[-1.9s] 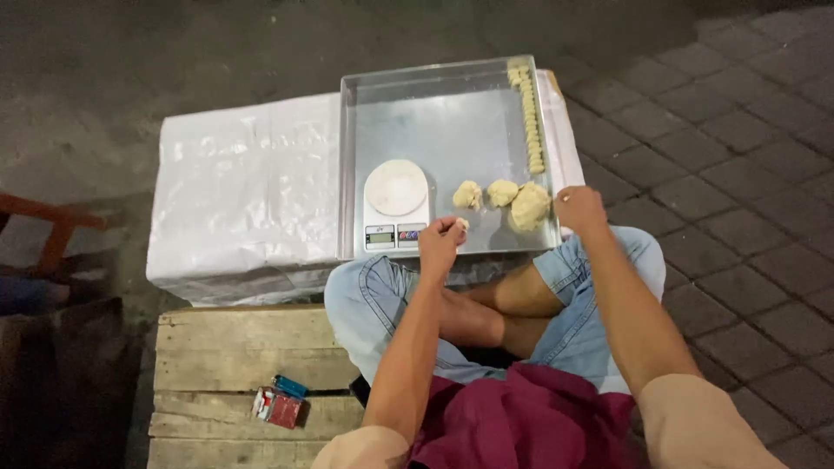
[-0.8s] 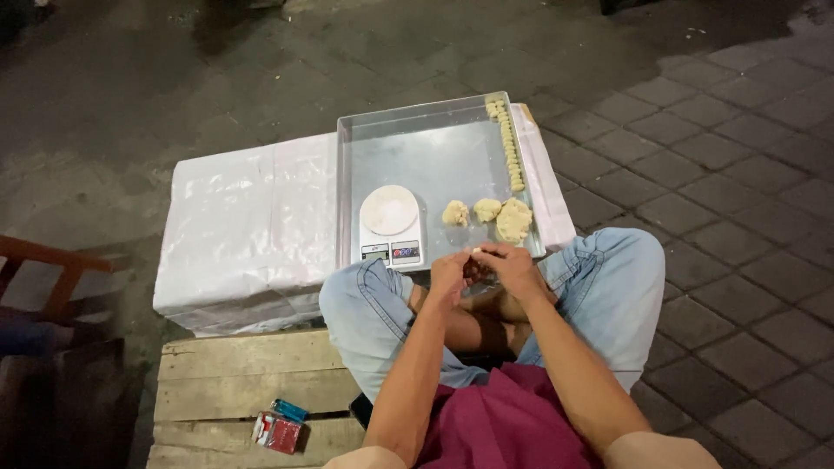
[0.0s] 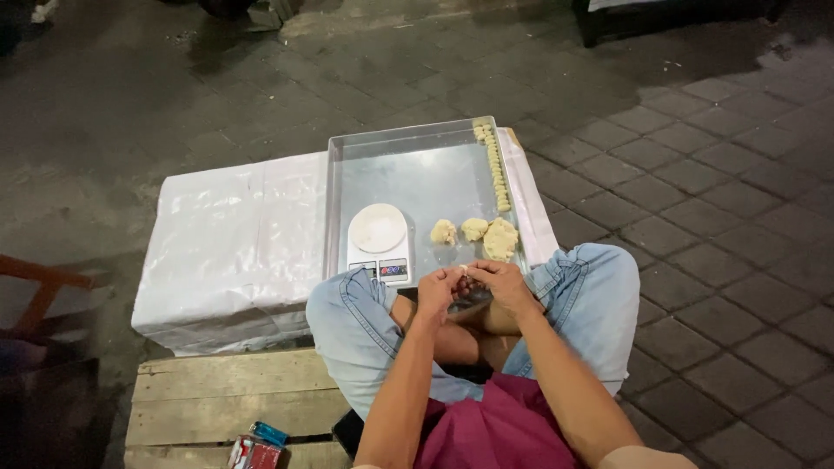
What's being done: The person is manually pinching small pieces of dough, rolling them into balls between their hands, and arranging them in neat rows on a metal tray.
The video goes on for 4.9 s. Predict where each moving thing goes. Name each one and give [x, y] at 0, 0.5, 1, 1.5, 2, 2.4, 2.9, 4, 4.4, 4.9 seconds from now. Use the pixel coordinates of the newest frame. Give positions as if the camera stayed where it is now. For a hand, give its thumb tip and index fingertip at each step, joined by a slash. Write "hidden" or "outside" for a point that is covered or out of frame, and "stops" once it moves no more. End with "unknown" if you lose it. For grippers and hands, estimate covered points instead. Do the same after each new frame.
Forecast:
left hand: [461, 269]/[461, 273] [458, 264]/[463, 279] [464, 270]/[462, 270] [448, 294]/[478, 301] [451, 329]/[481, 311] [454, 314]/[477, 276] [430, 275]/[478, 246] [419, 235]/[458, 228] [412, 215]/[451, 203] [412, 214]/[447, 196]
right hand: [467, 270]/[468, 266] [464, 276]/[468, 272] [468, 278]/[466, 271] [449, 314]/[461, 271] [453, 395]/[431, 318] [491, 375]/[460, 289] [477, 329]/[468, 249] [420, 229]/[437, 186] [415, 233]/[433, 185] [403, 247]/[409, 188]

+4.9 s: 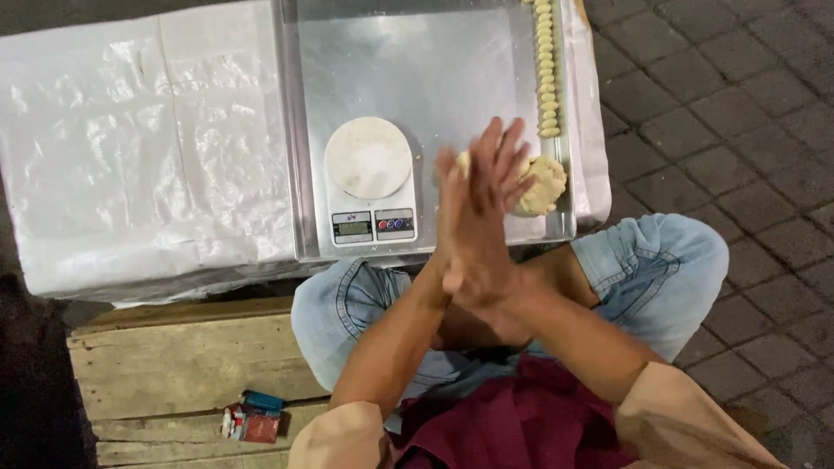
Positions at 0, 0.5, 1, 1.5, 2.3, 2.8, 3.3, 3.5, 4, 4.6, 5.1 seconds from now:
small dough piece: hidden hidden hidden hidden [492, 201] [480, 168] hidden hidden hidden hidden hidden
rough pale yellow dough lump: [463, 163] [463, 163] [463, 163] [463, 163] [463, 163] [463, 163] [463, 163] [463, 163] [466, 157] [469, 150] [479, 160]
left hand: [434, 169]/[490, 119] [446, 177]/[506, 160] [416, 162]/[479, 130] [455, 180]/[498, 146] [450, 159]/[498, 161] [424, 157]/[463, 138] [443, 146]/[463, 138] [447, 143]/[460, 134] [453, 149]/[442, 124] [460, 177]/[457, 140] [470, 181]/[470, 145]
right hand: [447, 296]/[458, 168] [468, 186]/[502, 110] [446, 248]/[476, 143] [510, 161]/[525, 86] [515, 132]/[537, 72] [483, 175]/[483, 157] [515, 44]/[523, 37] [506, 42]/[513, 37] [521, 91]/[518, 79] [475, 169]/[482, 155] [478, 170]/[483, 167]

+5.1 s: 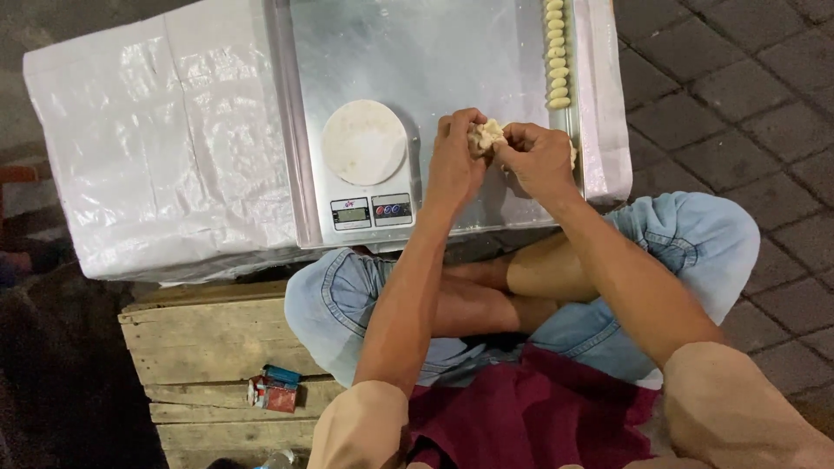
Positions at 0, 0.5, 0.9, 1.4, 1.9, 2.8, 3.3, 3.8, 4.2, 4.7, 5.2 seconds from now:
rough pale yellow dough lump: [486, 135] [484, 129] [456, 128] [453, 134] [449, 143] [449, 143] hidden hidden hidden hidden hidden
small dough piece: hidden hidden [516, 115] [467, 121] [379, 131] [477, 145] [479, 137] [485, 132] [494, 126] [485, 132] [500, 127]
left hand: [487, 156]/[483, 116] [497, 144]/[470, 114] [461, 146]/[446, 115] [470, 127]/[460, 110] [362, 131]/[357, 108] [469, 152]/[468, 142] [471, 132]/[465, 117] [483, 139]/[479, 130] [490, 135]/[488, 123] [480, 141]/[478, 130] [489, 134]/[487, 127]
right hand: [496, 143]/[502, 138] [509, 131]/[511, 124] [516, 120]/[520, 105] [498, 146]/[489, 105] [492, 139]/[482, 120] [478, 148]/[477, 136] [485, 136]/[492, 130] [490, 130]/[488, 125] [492, 135]/[493, 123] [489, 134]/[489, 122] [504, 134]/[508, 128]

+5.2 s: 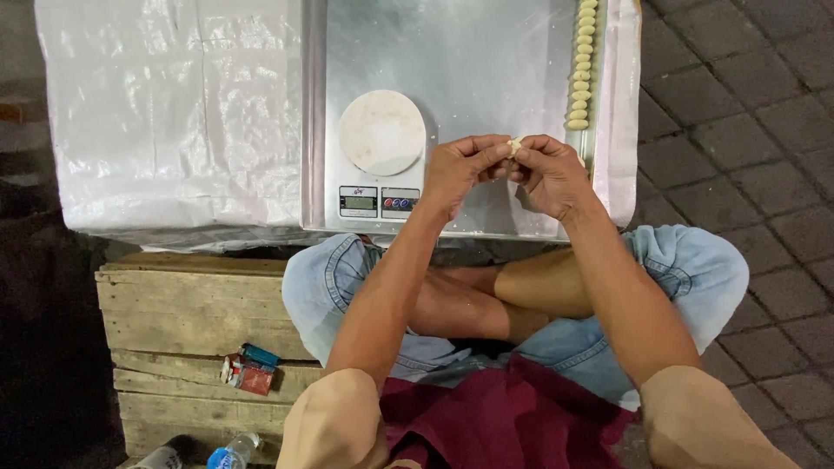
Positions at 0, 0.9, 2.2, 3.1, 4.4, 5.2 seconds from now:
small dough piece: [515, 145] [508, 146] [504, 156] [496, 147] [480, 139] hidden
left hand: [505, 150]/[504, 143] [502, 151]/[503, 142] [498, 145]/[498, 156] [503, 144]/[498, 153] [490, 139]/[498, 131] [527, 154]/[535, 161]
right hand: [518, 152]/[522, 146] [512, 153]/[514, 151] [501, 160]/[504, 147] [498, 156]/[502, 140] [520, 142]/[513, 138] [526, 160]/[558, 107]

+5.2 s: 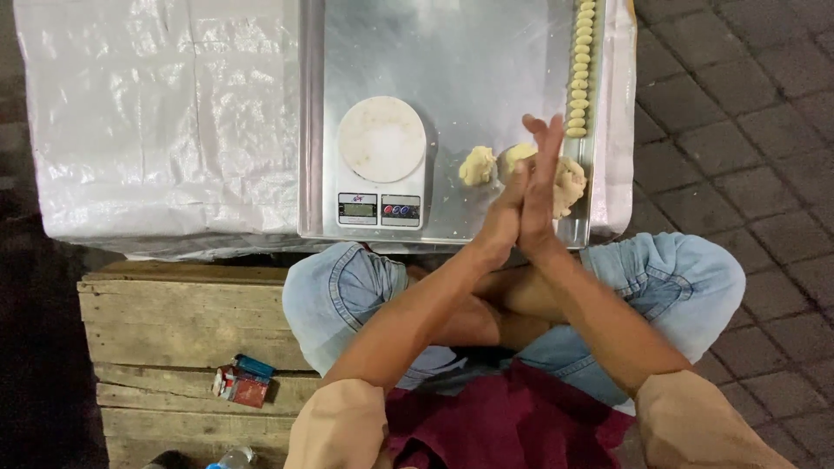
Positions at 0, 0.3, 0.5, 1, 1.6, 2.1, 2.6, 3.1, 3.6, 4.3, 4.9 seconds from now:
left hand: [526, 159]/[530, 166] [502, 134]/[524, 141] [532, 177]/[551, 168] [525, 227]/[550, 223] [491, 350]/[491, 339] outside/[455, 387] [482, 437]/[485, 343] [448, 334]/[464, 282] [442, 273]/[458, 239] [461, 252]/[489, 240] [491, 194]/[501, 202]
right hand: [526, 165]/[557, 114] [526, 228]/[543, 131] [566, 176]/[593, 106] [543, 254]/[582, 169] [493, 429]/[520, 326] outside/[483, 459] outside/[490, 389] [458, 401]/[477, 288] [449, 344]/[472, 241] [481, 280]/[498, 188] [511, 286]/[534, 191]

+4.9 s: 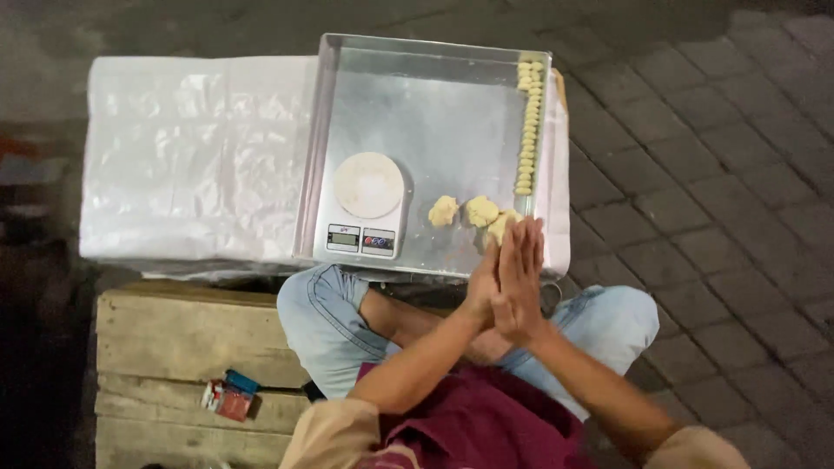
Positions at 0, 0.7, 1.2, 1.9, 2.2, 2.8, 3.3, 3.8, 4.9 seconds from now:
small dough piece: hidden hidden hidden [437, 262] [433, 263] [519, 101] hidden hidden hidden
left hand: [485, 244]/[496, 254] [452, 272]/[463, 239] [445, 251]/[476, 244] [416, 233]/[452, 233] [416, 244]/[443, 241] [455, 275]/[456, 265] stops
right hand: [493, 305]/[510, 231] [424, 273]/[449, 231] [452, 272]/[470, 209] [435, 269]/[434, 251] [438, 267]/[435, 254] [522, 106]/[524, 96] [527, 105]/[530, 99] [546, 134]/[549, 118] [491, 142]/[508, 116]

